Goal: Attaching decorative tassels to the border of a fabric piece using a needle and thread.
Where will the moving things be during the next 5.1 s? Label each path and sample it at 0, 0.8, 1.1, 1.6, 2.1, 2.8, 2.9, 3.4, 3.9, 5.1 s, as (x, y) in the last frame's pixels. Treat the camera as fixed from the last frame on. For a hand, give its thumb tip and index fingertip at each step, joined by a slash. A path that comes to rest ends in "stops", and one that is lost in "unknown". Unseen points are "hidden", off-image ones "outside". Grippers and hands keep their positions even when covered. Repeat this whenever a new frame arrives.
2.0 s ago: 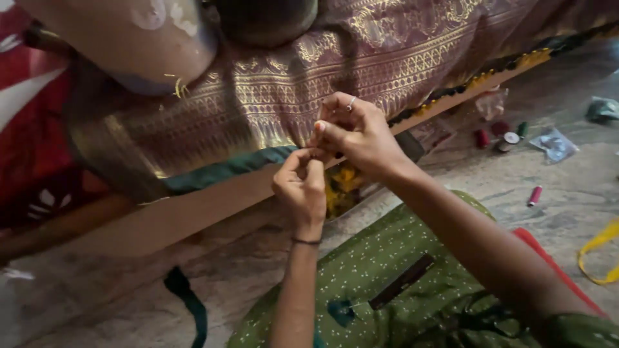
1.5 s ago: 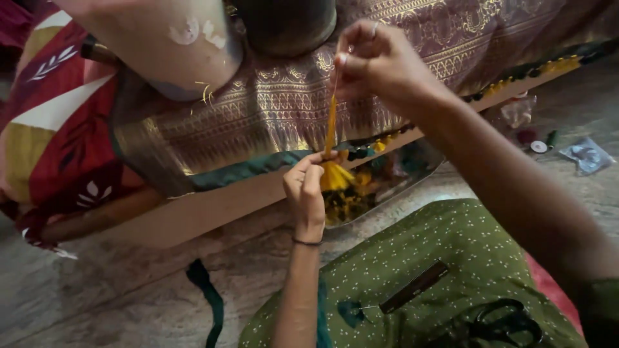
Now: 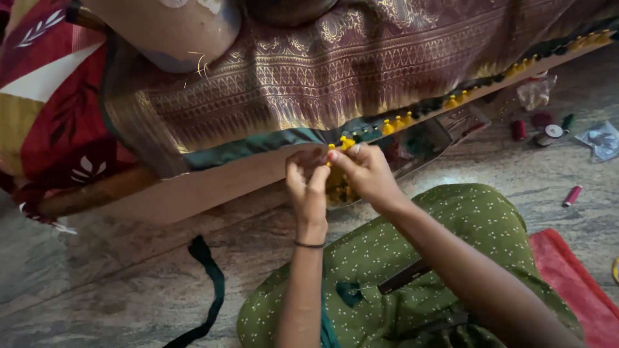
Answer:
yellow silk thread bundle with needle: (333, 159) (339, 151) (341, 176) (350, 165) (345, 165) (350, 165) (350, 164) (346, 164) (343, 162) hidden
dark brown comb: (403, 277) (403, 277) (403, 277) (413, 281) (405, 244) (386, 164) (381, 164) (420, 287) stops
left hand: (324, 157)/(314, 154) (329, 153)/(335, 149) (337, 148)/(345, 150) (337, 146)/(346, 148) (339, 148)/(346, 148) (348, 151)/(352, 151) (346, 150)/(351, 149) (346, 159)/(354, 159) (334, 160)/(333, 149) (331, 160)/(329, 155)
right hand: (330, 155)/(327, 167) (339, 154)/(334, 159) (350, 167)/(348, 161) (426, 281)/(418, 265) (404, 174)/(386, 155) (401, 161)/(384, 154) (399, 161)/(379, 156) (410, 240)/(398, 238) (345, 164)/(336, 170) (236, 78)/(234, 77)

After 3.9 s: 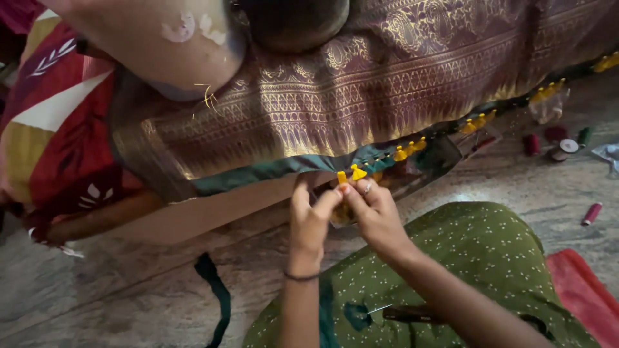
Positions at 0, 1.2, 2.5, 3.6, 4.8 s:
thin gold thread strand: (208, 96) (208, 96) (208, 96) (219, 101) (233, 124)
left hand: (333, 185)/(333, 173) (331, 183)/(329, 178) (336, 184)/(325, 171) (336, 181)/(334, 178) (343, 185)/(321, 165)
right hand: (345, 187)/(336, 193) (236, 103)/(234, 102) (279, 141)/(275, 134) (235, 103)/(236, 99) (253, 135)/(254, 134)

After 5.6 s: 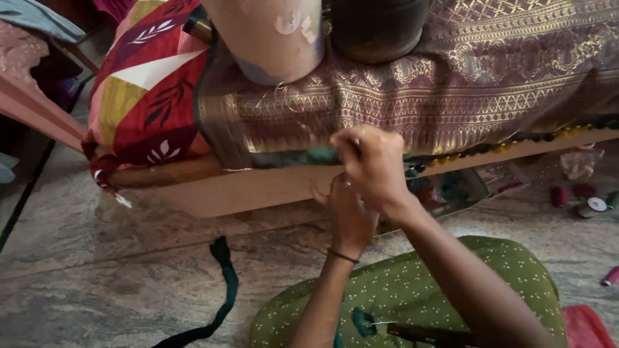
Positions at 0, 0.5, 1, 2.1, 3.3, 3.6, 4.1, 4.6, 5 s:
yellow silk thread bundle with needle: hidden (381, 179) (378, 184) (380, 191) (373, 182) (371, 182) (368, 182) stops
left hand: (376, 191)/(370, 176) (379, 182)/(379, 180) (379, 183)/(376, 181) (381, 183)/(385, 188) (375, 187)/(374, 185) (373, 186)/(369, 182) (368, 186)/(374, 185) (367, 185)/(363, 180) (364, 188)/(366, 186)

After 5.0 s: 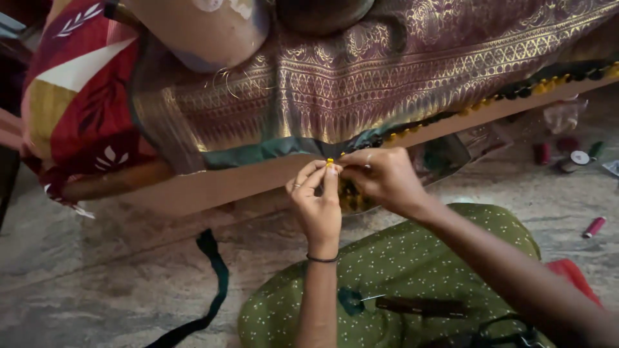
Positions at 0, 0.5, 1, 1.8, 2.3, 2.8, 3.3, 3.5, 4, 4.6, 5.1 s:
yellow silk thread bundle with needle: (331, 164) (330, 165) hidden hidden (350, 160) (351, 165) (352, 164) (352, 169) (352, 185) (352, 181) (353, 178)
thin gold thread strand: (338, 164) (350, 166) hidden hidden hidden (354, 157) (354, 158) (353, 158) (352, 159) (343, 149) (348, 159)
left hand: (332, 170)/(335, 167) (332, 168)/(335, 166) (333, 168)/(329, 164) (350, 167)/(344, 163) (353, 163)/(349, 169) (353, 163)/(348, 170) (359, 171)/(351, 164) (355, 169)/(357, 149) (345, 160)/(344, 158) (351, 159)/(347, 156) (337, 149)/(334, 154)
right hand: (347, 169)/(344, 160) (367, 169)/(365, 162) (317, 161)/(319, 156) (359, 170)/(352, 163) (366, 153)/(366, 153) (361, 156)/(359, 158) (360, 152)/(359, 155) (360, 152)/(358, 154) (359, 167)/(361, 166) (357, 163)/(355, 151) (364, 161)/(364, 160)

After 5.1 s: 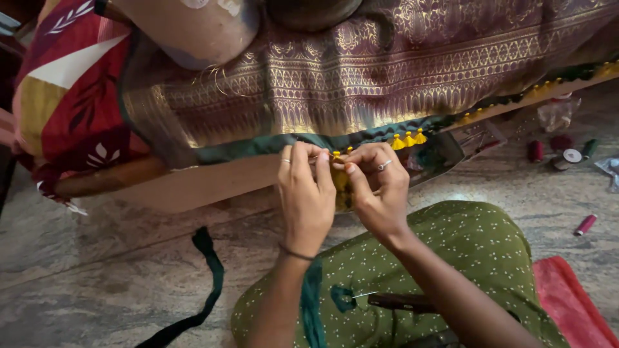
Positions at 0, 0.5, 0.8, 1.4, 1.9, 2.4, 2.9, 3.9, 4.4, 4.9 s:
yellow silk thread bundle with needle: (339, 179) (344, 182) (342, 179) (341, 175) (352, 163) stops
black-handled scissors: (477, 346) (477, 346) (477, 346) (477, 346) (477, 346) (477, 346) (477, 346) (477, 322) (434, 236) (421, 230)
thin gold thread strand: (334, 160) (326, 147) (313, 168) (312, 169) (339, 151) (352, 148) (341, 154) (324, 162) stops
left hand: (322, 150)/(318, 155) (340, 162)/(339, 156) (331, 156)/(328, 153) (328, 154)/(328, 155) (326, 144)/(333, 147) (349, 148)/(346, 163) (314, 149)/(326, 158) (318, 168)/(321, 167) stops
right hand: (350, 162)/(350, 161) (356, 156)/(356, 155) (345, 157)/(347, 148) (350, 161)/(351, 155) (367, 146)/(370, 142) (359, 145)/(359, 144) (393, 162)/(392, 165) (513, 341)/(500, 327) (456, 273)/(457, 276) (441, 263)/(437, 260)

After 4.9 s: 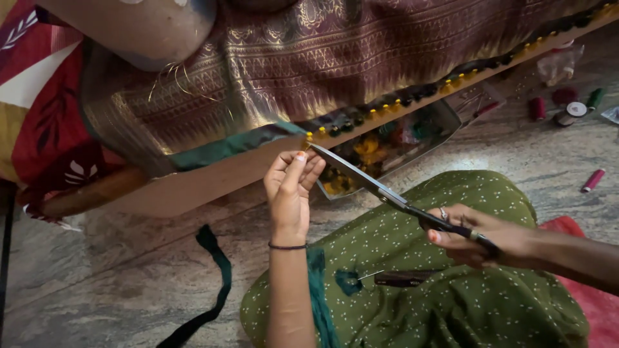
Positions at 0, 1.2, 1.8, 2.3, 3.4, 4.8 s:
yellow silk thread bundle with needle: (308, 144) (320, 176) (322, 175) (330, 174) (380, 176) (494, 201)
black-handled scissors: (404, 205) (426, 148) (413, 153) (421, 155) (522, 305) (522, 305)
left hand: (298, 155)/(302, 156) (313, 159)/(326, 158) (315, 165)/(327, 166) (318, 160)/(327, 158) (348, 164)/(357, 162) (300, 133)/(297, 153)
right hand: (433, 236)/(431, 233) (459, 192)/(461, 159) (436, 192)/(440, 162) (440, 193)/(460, 174) (392, 210)/(391, 184) (415, 90)/(423, 18)

